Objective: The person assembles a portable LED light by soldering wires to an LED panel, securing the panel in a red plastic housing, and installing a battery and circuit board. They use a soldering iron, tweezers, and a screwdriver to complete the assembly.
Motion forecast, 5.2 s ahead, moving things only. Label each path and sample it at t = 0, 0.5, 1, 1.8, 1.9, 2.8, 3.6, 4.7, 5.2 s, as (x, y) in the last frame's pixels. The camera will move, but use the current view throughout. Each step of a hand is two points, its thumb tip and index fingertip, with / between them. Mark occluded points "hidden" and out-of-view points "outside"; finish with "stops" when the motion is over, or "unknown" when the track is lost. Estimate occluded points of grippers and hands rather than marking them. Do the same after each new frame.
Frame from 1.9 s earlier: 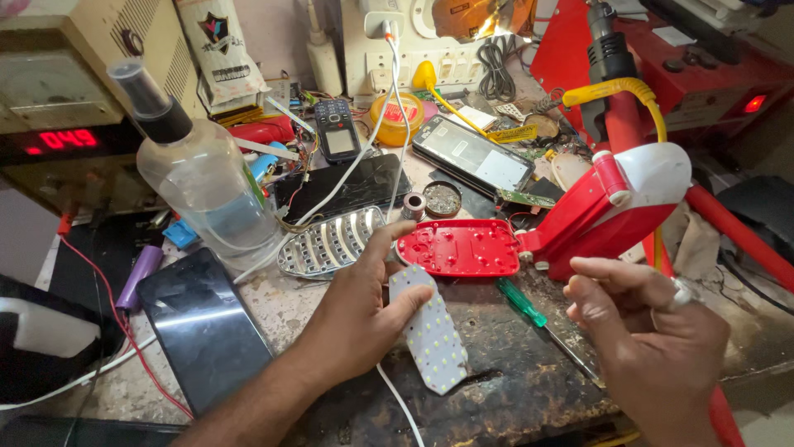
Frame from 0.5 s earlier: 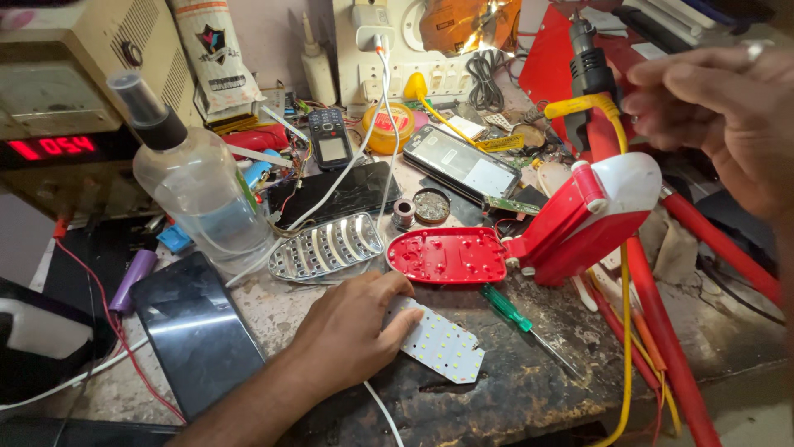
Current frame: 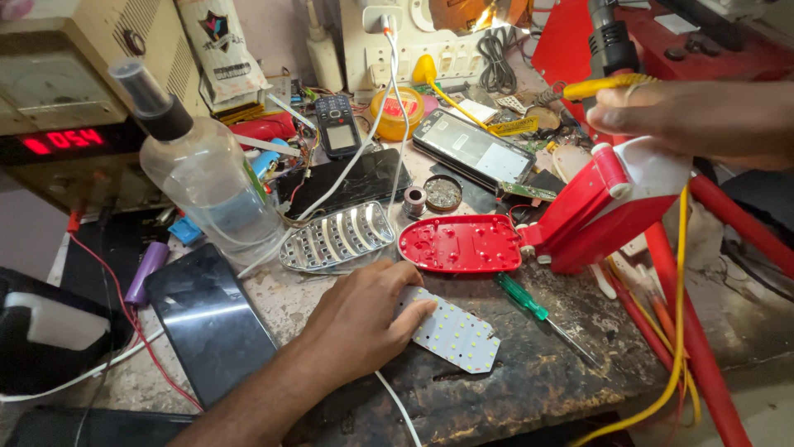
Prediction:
white LED panel: (448, 330) (449, 325) (452, 318) (455, 304) (457, 307) (449, 314) (442, 313) (433, 321) (432, 321)
yellow soldering iron: (591, 88) (595, 74) (606, 44) (563, 208) (554, 206) (642, 286) (637, 388) (665, 420) (662, 424)
left hand: (430, 307)/(414, 289) (431, 304)/(413, 287) (430, 297)/(414, 281) (437, 299)/(421, 286) (433, 306)/(428, 300) (428, 327)/(414, 300) (425, 329)/(412, 332) (411, 335)/(405, 319) (413, 336)/(410, 312)
right hand: (597, 116)/(596, 128) (618, 49)/(590, 92) (611, 34)/(608, 49) (575, 197)/(583, 202) (558, 193)/(571, 197) (705, 340)/(682, 318) (648, 390)/(607, 374) (705, 438)/(715, 399) (685, 435)/(661, 398)

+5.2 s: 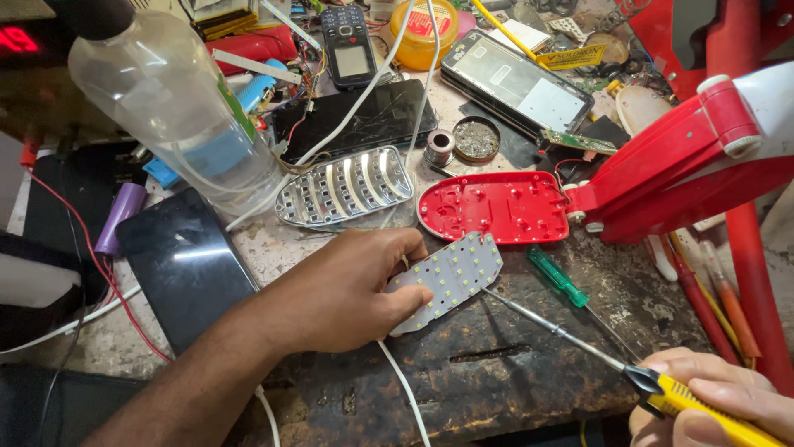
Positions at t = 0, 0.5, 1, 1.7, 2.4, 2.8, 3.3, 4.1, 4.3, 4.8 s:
white LED panel: (445, 282) (445, 282) (443, 284) (444, 286) (437, 282) (437, 280) (440, 281) (481, 198) (489, 204) (484, 238)
yellow soldering iron: (670, 394) (662, 391) (687, 386) (678, 376) (698, 371) (672, 362) (694, 354) outside outside (771, 341)
red and white folding lamp housing: (658, 171) (658, 171) (658, 171) (658, 171) (658, 171) (658, 171) (658, 171) (658, 171) (658, 171) (638, 187)
left hand: (425, 298)/(422, 271) (428, 296)/(419, 274) (425, 297)/(421, 275) (420, 299)/(417, 277) (424, 275)/(433, 251) (419, 277)/(426, 253) (422, 279)/(430, 251) (463, 195)/(464, 165) (456, 208)/(455, 182) (481, 309)/(467, 171)
right hand: (693, 405)/(672, 367) (691, 397)/(672, 367) (730, 407)/(719, 392) (711, 401)/(698, 397) (742, 379)/(720, 370) (708, 405)/(697, 388) (702, 374)/(694, 349) (744, 395)/(725, 353) (748, 406)/(730, 358) (713, 333)/(706, 291)

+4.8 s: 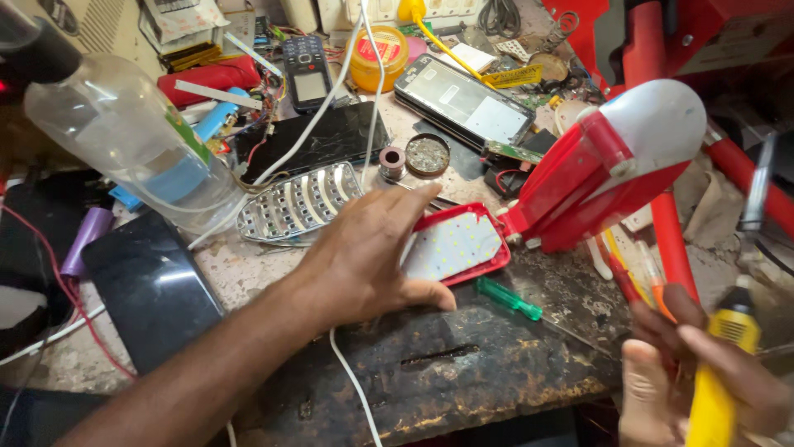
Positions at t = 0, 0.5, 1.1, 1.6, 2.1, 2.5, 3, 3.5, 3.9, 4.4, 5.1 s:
white LED panel: (447, 247) (442, 256) (457, 256) (466, 253) (464, 269) stops
yellow soldering iron: (729, 335) (659, 306) (689, 311) (705, 320) (707, 316) (729, 312) (720, 322) (733, 325) (728, 326) (730, 329) (731, 337)
black tweezers: (444, 202) (444, 202) (444, 202) (444, 202) (444, 202) (444, 202) (423, 191) (423, 186) (417, 189) (454, 177) (491, 183)
left hand: (451, 316)/(433, 184) (441, 286)/(437, 239) (457, 276)/(451, 255) (464, 245)/(462, 223) (389, 151)/(397, 130) (390, 191)/(402, 186) (384, 174)/(378, 174) (419, 164)/(402, 152) (414, 168)/(402, 149) (462, 202)/(457, 182) (497, 216)/(482, 196)
right hand: (676, 330)/(669, 290) (559, 341)/(638, 305) (588, 347)/(663, 319) (638, 355)/(681, 329) (654, 327)/(672, 279) (638, 339)/(693, 339) (640, 335)/(697, 337) (648, 334)/(715, 337) (644, 335)/(704, 338) (649, 344)/(706, 352) (708, 332)/(669, 297)

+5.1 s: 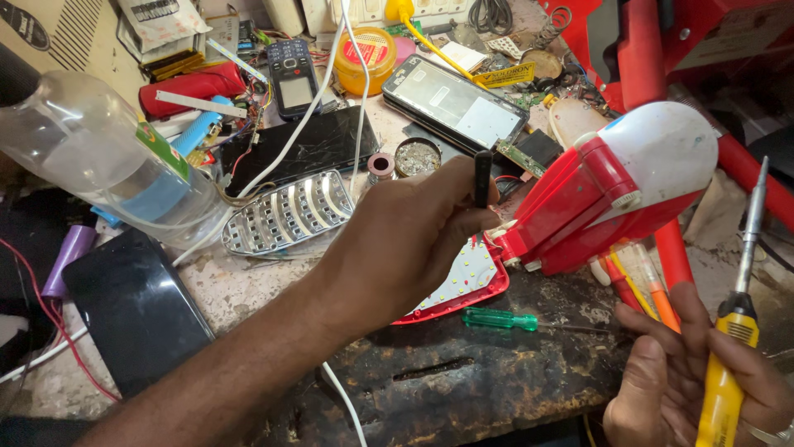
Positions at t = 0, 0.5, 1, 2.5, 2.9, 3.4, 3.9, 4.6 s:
yellow soldering iron: (736, 333) (775, 350) (766, 346) (759, 345) (764, 345) (774, 353) (754, 433) (657, 351)
black tweezers: (483, 189) (464, 191) (473, 193) (473, 188) (465, 189) (457, 203) (450, 212) (450, 222)
left hand: (492, 219)/(476, 200) (479, 214)/(467, 193) (485, 213)/(473, 195) (484, 209)/(473, 191) (482, 205)/(472, 194) (476, 210)/(466, 198) (470, 218)/(459, 206) (477, 223)/(465, 213)
right hand: (712, 328)/(672, 293) (693, 374)/(727, 330) (691, 366)/(717, 341) (689, 364)/(724, 342) (700, 382)/(744, 360) (707, 368)/(712, 336) (726, 409)/(709, 371) (656, 371)/(690, 341)

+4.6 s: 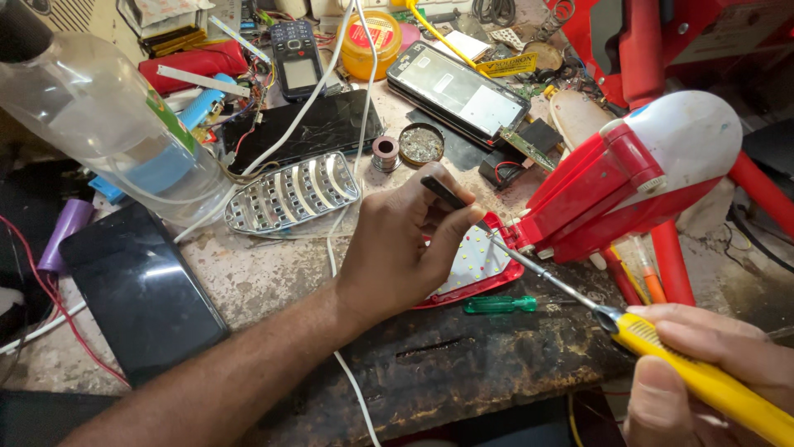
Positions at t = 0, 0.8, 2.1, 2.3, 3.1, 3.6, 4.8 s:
yellow soldering iron: (645, 337) (627, 313) (669, 300) (708, 358) (701, 366) (657, 370) (675, 373)
black tweezers: (455, 202) (461, 202) (464, 199) (464, 199) (469, 203) (449, 190) (483, 270)
left hand: (475, 211)/(464, 201) (483, 210)/(469, 202) (486, 209)/(470, 200) (484, 211)/(469, 202) (489, 215)/(474, 205) (466, 194)/(457, 197) (495, 253)/(502, 237)
right hand: (644, 355)/(676, 327) (637, 333)/(679, 300) (663, 310)/(667, 293) (684, 345)/(682, 327) (686, 362)/(695, 339) (631, 400)/(672, 386) (639, 413)/(698, 388)

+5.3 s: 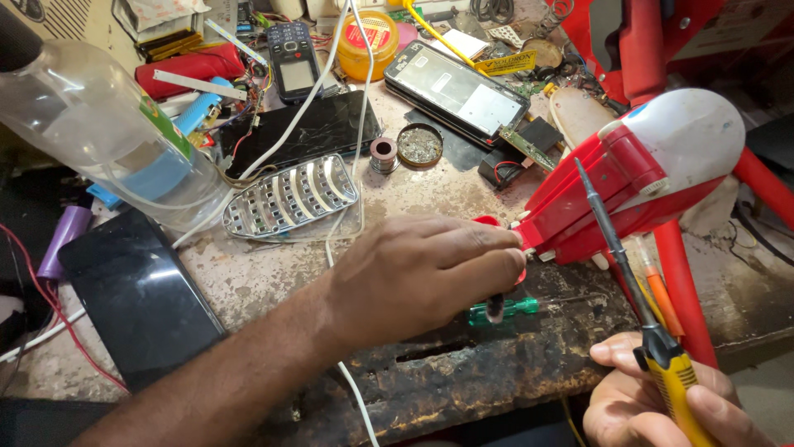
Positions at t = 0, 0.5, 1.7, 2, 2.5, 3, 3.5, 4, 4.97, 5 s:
yellow soldering iron: (671, 371) (669, 368) (649, 252) (638, 242) (632, 239) (638, 229) (761, 247) (729, 150) outside outside
black tweezers: (496, 302) (522, 312) (507, 251) (508, 250) (508, 250) (507, 248) (509, 249) (473, 216) (421, 168) (422, 165)
left hand: (491, 281)/(506, 264) (528, 306)/(520, 304) (529, 312)/(524, 304) (529, 308)/(525, 302) (525, 305)/(523, 302) (526, 305)/(521, 302) (523, 302)/(518, 304) (507, 247)/(491, 225) (420, 167)/(413, 127) (419, 163)/(413, 125)
right hand: (633, 380)/(643, 361) (621, 361)/(637, 344) (677, 247)/(691, 239) (662, 232)/(673, 218) (653, 222)/(669, 215) (670, 204)/(674, 202) (779, 248)/(753, 253) outside outside outside

